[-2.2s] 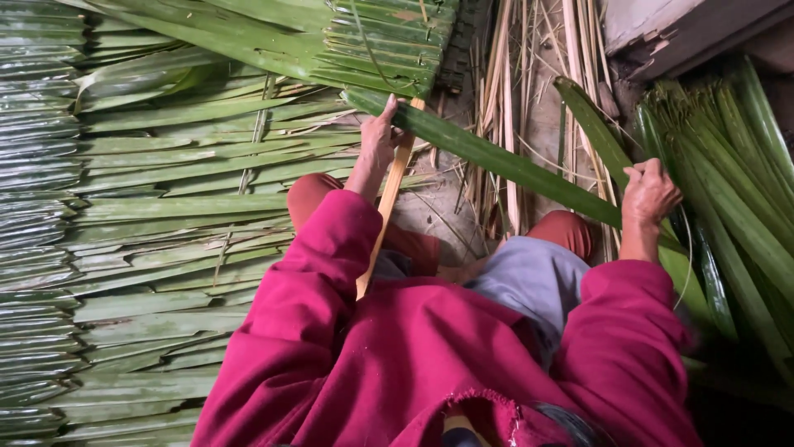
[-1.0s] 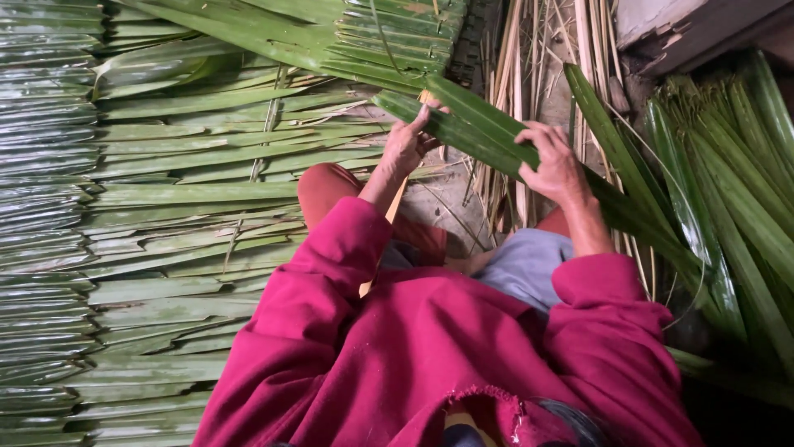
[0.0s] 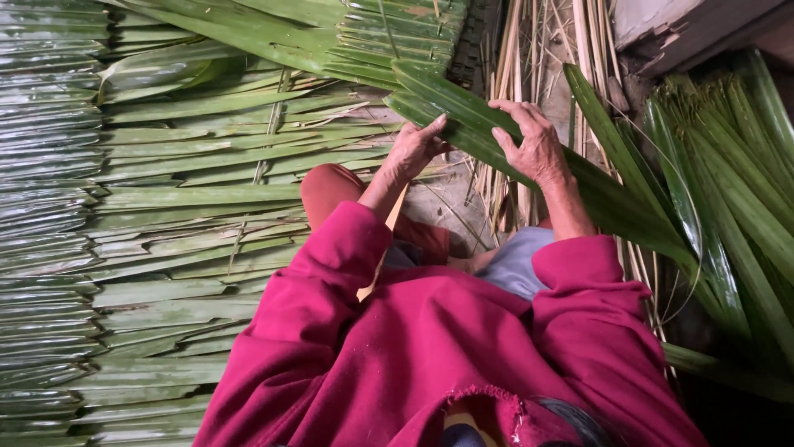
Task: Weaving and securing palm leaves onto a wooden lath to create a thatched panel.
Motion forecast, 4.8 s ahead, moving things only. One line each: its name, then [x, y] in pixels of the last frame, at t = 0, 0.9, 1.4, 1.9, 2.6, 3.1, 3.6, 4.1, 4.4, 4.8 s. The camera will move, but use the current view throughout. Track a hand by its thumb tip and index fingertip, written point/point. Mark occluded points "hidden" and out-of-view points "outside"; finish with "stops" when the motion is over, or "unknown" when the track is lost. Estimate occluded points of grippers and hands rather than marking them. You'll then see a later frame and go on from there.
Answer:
long green palm leaf: [515, 161] [485, 136] [462, 119] [455, 117] [458, 128] [460, 131] [456, 129] [457, 131] [462, 138] [462, 146]
long green palm leaf: [521, 139] [491, 128] [468, 109] [461, 110] [464, 121] [464, 125] [460, 123] [461, 124] [466, 133] [466, 141]
wooden lath with thatched leaf panel: [432, 99] [432, 99] [432, 99] [432, 99] [418, 104] [420, 109] [419, 107] [419, 110] [420, 117] [420, 119]
left hand: [445, 117]/[448, 115] [385, 98]/[380, 111] [364, 85]/[363, 97] [360, 84]/[360, 93] [365, 83]/[360, 94] [365, 86]/[361, 92] [359, 84]/[362, 90] [407, 98]/[407, 113] [405, 112]/[405, 122] [404, 113]/[406, 123]
right hand: [493, 130]/[491, 103] [454, 119]/[452, 100] [448, 112]/[460, 104] [432, 106]/[452, 111] [423, 101]/[444, 113] [423, 102]/[444, 113] [417, 95]/[441, 115] [416, 103]/[442, 111] [416, 111]/[441, 119] [414, 115]/[441, 128]

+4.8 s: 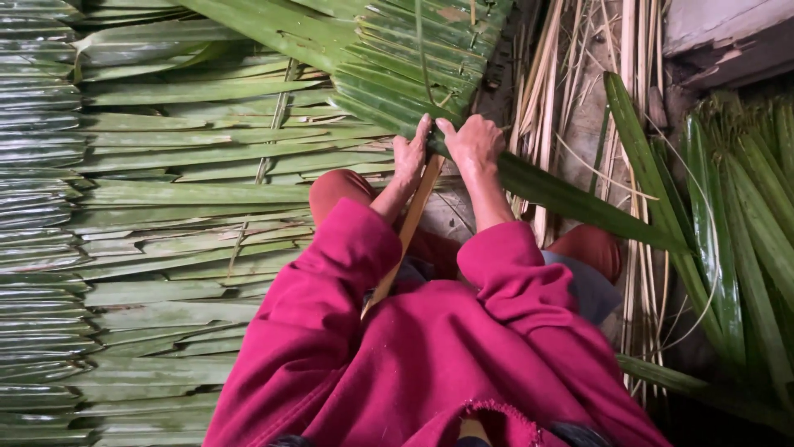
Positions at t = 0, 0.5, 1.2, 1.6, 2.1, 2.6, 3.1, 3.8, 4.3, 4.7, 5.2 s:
long green palm leaf: [486, 159] [484, 160] [491, 165] [490, 168] [494, 173] [498, 173] [457, 145] [375, 102] [360, 105] [359, 135] [361, 121]
long green palm leaf: [491, 154] [489, 156] [496, 160] [496, 162] [499, 168] [502, 167] [458, 134] [377, 90] [362, 95] [360, 125] [362, 111]
left hand: [431, 120]/[429, 131] [429, 125]/[428, 132] [431, 123]/[428, 133] [433, 126]/[429, 132] [437, 128]/[432, 134] [447, 124]/[426, 140] [449, 137]/[427, 170] [412, 95]/[393, 93] [402, 91]/[390, 114] [391, 117]/[392, 136] [400, 97]/[406, 123]
right hand: [441, 125]/[466, 139] [442, 126]/[465, 138] [442, 127]/[458, 140] [445, 125]/[462, 137] [450, 126]/[459, 139] [453, 125]/[458, 130] [453, 124]/[471, 129] [458, 127]/[463, 128] [456, 127]/[463, 131] [478, 129]/[474, 131] [481, 121]/[477, 128]

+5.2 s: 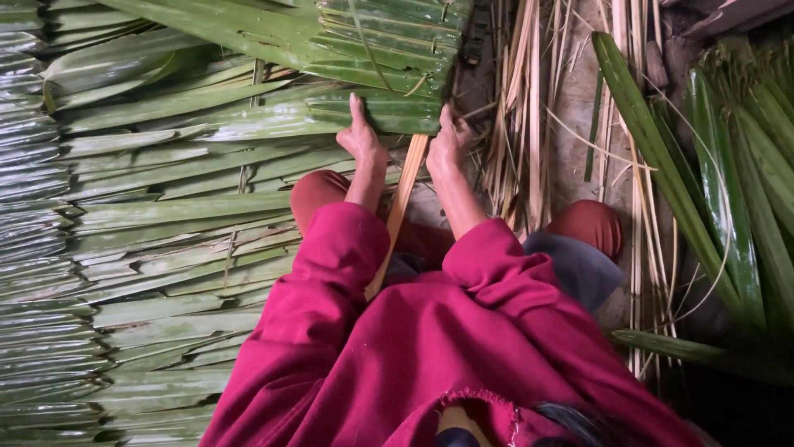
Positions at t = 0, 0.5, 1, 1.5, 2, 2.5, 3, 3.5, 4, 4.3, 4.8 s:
long green palm leaf: [323, 117] [320, 111] [317, 91] [310, 78] [315, 71] [311, 81] [311, 84] [312, 89] [306, 86] stops
long green palm leaf: [323, 107] [320, 100] [319, 78] [312, 63] [317, 56] [313, 66] [313, 68] [313, 74] [308, 68] stops
thin green binding strip: [363, 41] [363, 41] [363, 41] [363, 41] [363, 41] [363, 41] [363, 41] [363, 41] [363, 41] outside [418, 32]
left hand: [356, 87]/[369, 113] [355, 80]/[367, 110] [354, 76]/[360, 116] [356, 77]/[356, 88] [358, 73]/[349, 74] [365, 76]/[374, 86] [407, 92]/[400, 102] [403, 83]/[399, 101] [398, 88]/[405, 101] stops
right hand: [448, 101]/[445, 108] [448, 96]/[447, 99] [427, 94]/[424, 90] [423, 93]/[431, 92] [429, 88]/[433, 89] [426, 86]/[432, 82] [425, 80]/[436, 85] [427, 83]/[432, 89] [462, 3]/outside outside outside

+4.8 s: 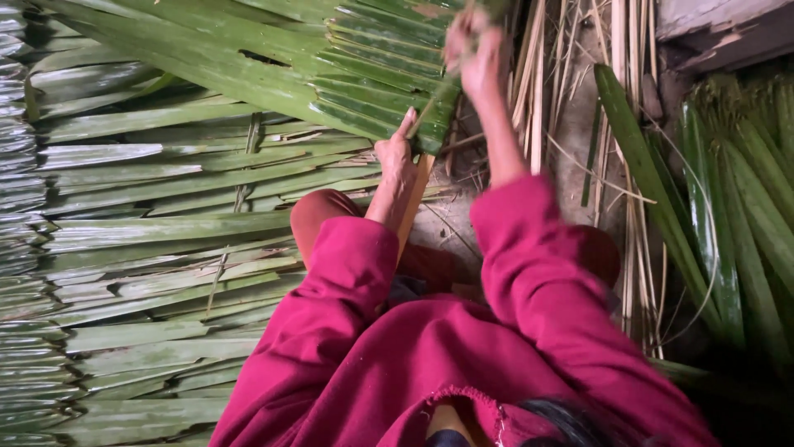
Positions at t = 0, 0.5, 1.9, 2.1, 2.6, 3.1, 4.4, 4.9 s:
long green palm leaf: [320, 108] [320, 108] [324, 110] [325, 111] [328, 107] [327, 109] [331, 102] [337, 93]
long green palm leaf: [323, 92] [323, 92] [327, 95] [328, 96] [331, 92] [331, 93] [335, 87] [341, 77]
thin green binding strip: [453, 75] [428, 212] [374, 230] [383, 231] [385, 199] [369, 197] [391, 176] [389, 184]
left hand: [410, 112]/[416, 128] [409, 115]/[417, 127] [411, 116]/[415, 138] [410, 117]/[419, 131] [419, 118]/[414, 113] [416, 110]/[408, 128] [422, 102]/[417, 118] [421, 110]/[432, 98]
right hand: [478, 22]/[459, 33] [439, 109]/[442, 101] [432, 113]/[433, 115] [431, 111]/[435, 109] [449, 113]/[470, 100] [459, 123]/[464, 114] [449, 141]/[453, 132] [474, 130]/[461, 126]

